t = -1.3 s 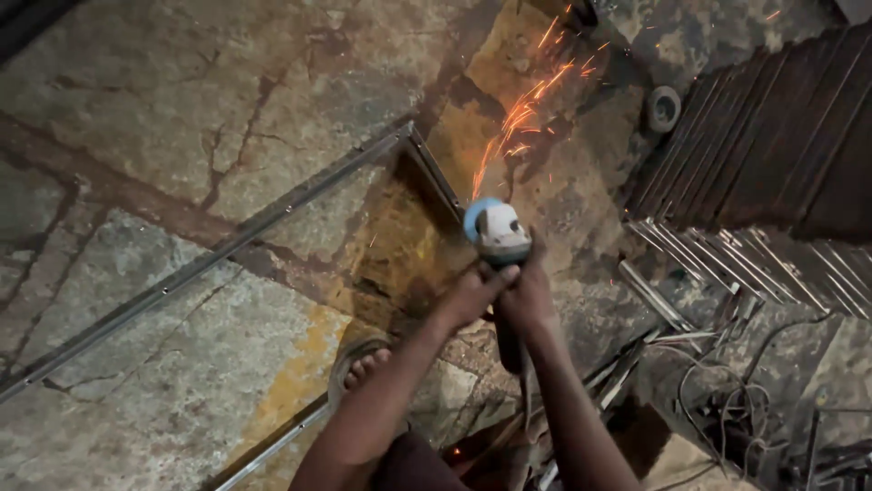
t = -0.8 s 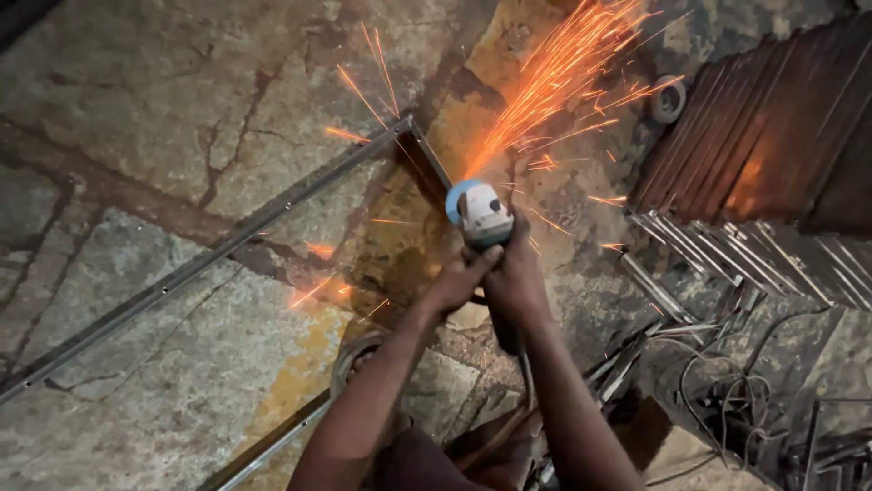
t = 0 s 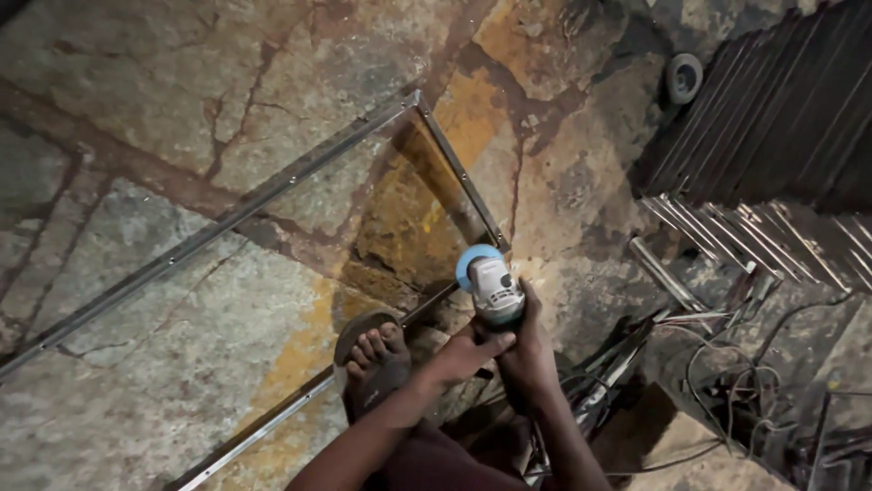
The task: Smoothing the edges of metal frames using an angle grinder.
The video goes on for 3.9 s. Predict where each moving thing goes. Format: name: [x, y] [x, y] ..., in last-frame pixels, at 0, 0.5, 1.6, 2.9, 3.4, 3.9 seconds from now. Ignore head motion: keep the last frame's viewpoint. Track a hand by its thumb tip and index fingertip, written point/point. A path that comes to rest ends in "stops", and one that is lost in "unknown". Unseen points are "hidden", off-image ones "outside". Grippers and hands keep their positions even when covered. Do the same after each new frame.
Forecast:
angle grinder with blue disc: [496, 296] [536, 308] [443, 200] [455, 187] [482, 241] [358, 286]
rectangular metal frame: [245, 321] [245, 321] [252, 207] [246, 209] [261, 203] [261, 203]
left hand: [511, 338]/[517, 316] [310, 411]/[291, 372] [336, 282]/[328, 242] [335, 281]/[330, 240] [290, 294]/[267, 259] [259, 318]/[210, 287]
right hand: [499, 329]/[528, 282] [529, 316]/[560, 280] [429, 235]/[467, 176] [434, 219]/[481, 173] [459, 262]/[511, 214] [363, 323]/[378, 253]

